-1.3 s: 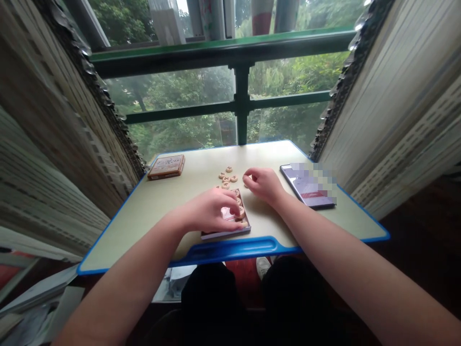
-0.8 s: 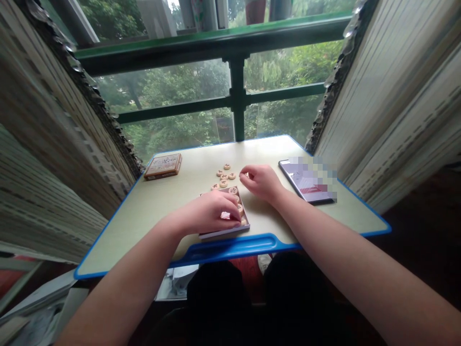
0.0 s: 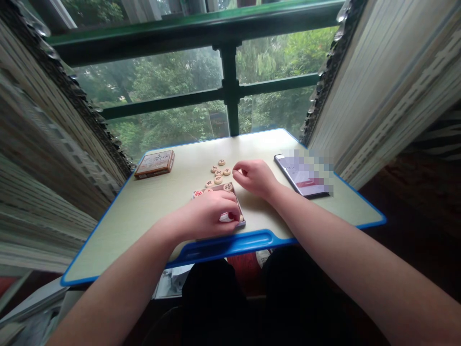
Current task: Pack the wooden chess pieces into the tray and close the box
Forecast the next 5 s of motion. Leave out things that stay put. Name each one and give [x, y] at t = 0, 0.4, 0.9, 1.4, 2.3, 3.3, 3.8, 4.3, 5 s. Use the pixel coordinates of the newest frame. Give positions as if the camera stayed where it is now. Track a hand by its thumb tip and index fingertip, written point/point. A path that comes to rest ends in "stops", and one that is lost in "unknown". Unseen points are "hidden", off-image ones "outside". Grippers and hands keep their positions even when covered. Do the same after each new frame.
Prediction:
left hand: [241, 223]/[239, 225] [241, 220]/[243, 221] [229, 219]/[230, 225] [235, 219]/[235, 221] [238, 219]/[239, 222] [237, 221]/[241, 223] [237, 219]/[241, 219] [230, 206]/[234, 205] [232, 205]/[228, 201]

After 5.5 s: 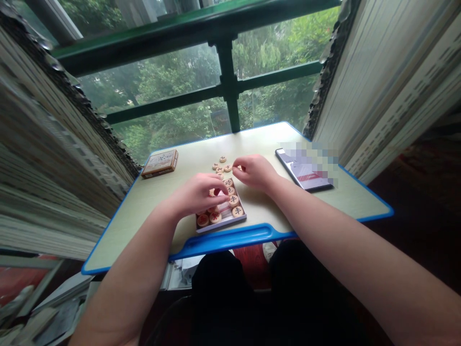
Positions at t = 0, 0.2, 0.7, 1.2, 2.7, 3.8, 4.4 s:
round wooden chess piece with red character: hidden hidden [210, 178] [210, 178] [210, 179] [206, 187] [208, 190]
left hand: [230, 196]/[228, 198] [220, 173]/[217, 179] [202, 157]/[205, 168] [212, 165]/[212, 167] [215, 170]/[217, 174] [199, 189]/[209, 182] [198, 197]/[205, 190]
right hand: [234, 168]/[233, 171] [244, 157]/[241, 157] [240, 172]/[241, 170] [252, 163]/[247, 159] [235, 172]/[234, 169] [234, 176]/[233, 174] [234, 177]/[232, 174]

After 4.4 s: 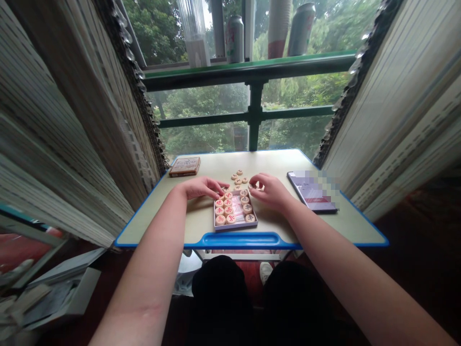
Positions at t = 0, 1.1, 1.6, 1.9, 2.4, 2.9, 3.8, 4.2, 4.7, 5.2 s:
left hand: [219, 199]/[224, 195] [227, 196]/[232, 194] [226, 193]/[229, 193] [227, 193]/[230, 191] [228, 189]/[232, 189] unknown
right hand: [251, 188]/[249, 186] [249, 189]/[248, 187] [249, 188]/[248, 188] [249, 189]/[248, 187] [251, 219]/[246, 212] [251, 220]/[247, 214] [249, 216]/[245, 218] [238, 217]/[236, 217] [233, 218]/[231, 220] [232, 218]/[232, 220]

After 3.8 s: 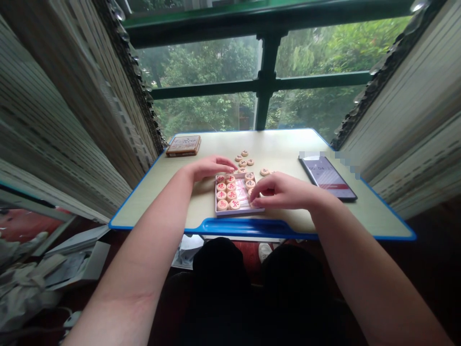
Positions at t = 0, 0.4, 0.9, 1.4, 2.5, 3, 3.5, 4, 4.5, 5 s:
left hand: [235, 173]/[238, 170] [237, 171]/[239, 170] [236, 170]/[240, 170] [234, 171]/[239, 170] [229, 173]/[237, 167] [234, 160]/[234, 160] [237, 146]/[242, 161] [234, 147]/[238, 159] [237, 157]/[237, 162] [237, 164]/[233, 162]
right hand: [256, 203]/[252, 205] [243, 203]/[241, 203] [238, 205]/[236, 206] [237, 205]/[237, 206] [267, 169]/[264, 163] [261, 171]/[257, 169] [255, 170]/[253, 169] [252, 168]/[253, 167] [253, 167]/[251, 166] [258, 164]/[255, 165]

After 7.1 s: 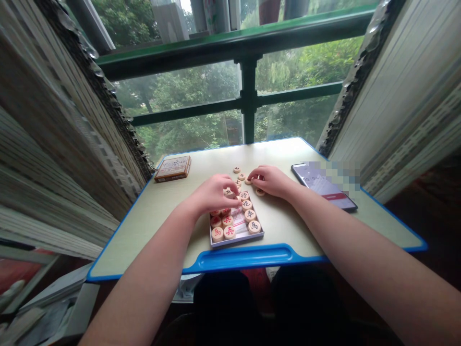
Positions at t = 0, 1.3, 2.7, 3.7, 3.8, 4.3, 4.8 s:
round wooden chess piece with dark marking: [241, 177] [241, 177] [245, 179] [243, 176] [242, 182] [233, 199] [233, 198]
left hand: [241, 204]/[238, 198] [237, 203]/[237, 198] [223, 184]/[231, 182] [235, 174]/[235, 185] [235, 174]/[235, 186] [235, 176]/[236, 187] [236, 179]/[236, 188]
right hand: [254, 180]/[248, 181] [252, 181]/[247, 181] [247, 181]/[240, 176] [244, 179]/[243, 174] [243, 185]/[238, 180] [235, 203]/[230, 201] [237, 201]/[232, 200]

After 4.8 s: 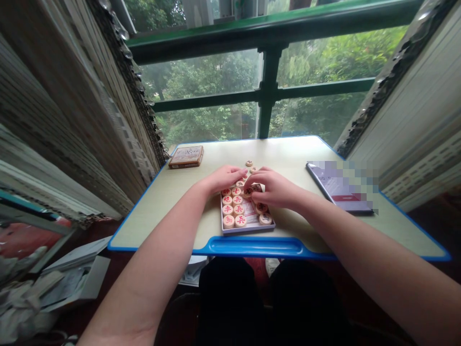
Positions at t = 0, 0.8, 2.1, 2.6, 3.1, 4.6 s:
left hand: [251, 171]/[249, 181] [251, 172]/[247, 182] [246, 189]/[250, 180] [235, 176]/[242, 174] [235, 178]/[242, 177] [251, 173]/[248, 173]
right hand: [251, 194]/[245, 192] [246, 194]/[242, 194] [257, 173]/[251, 173] [248, 170]/[245, 166] [252, 168]/[249, 170] [252, 168]/[260, 164]

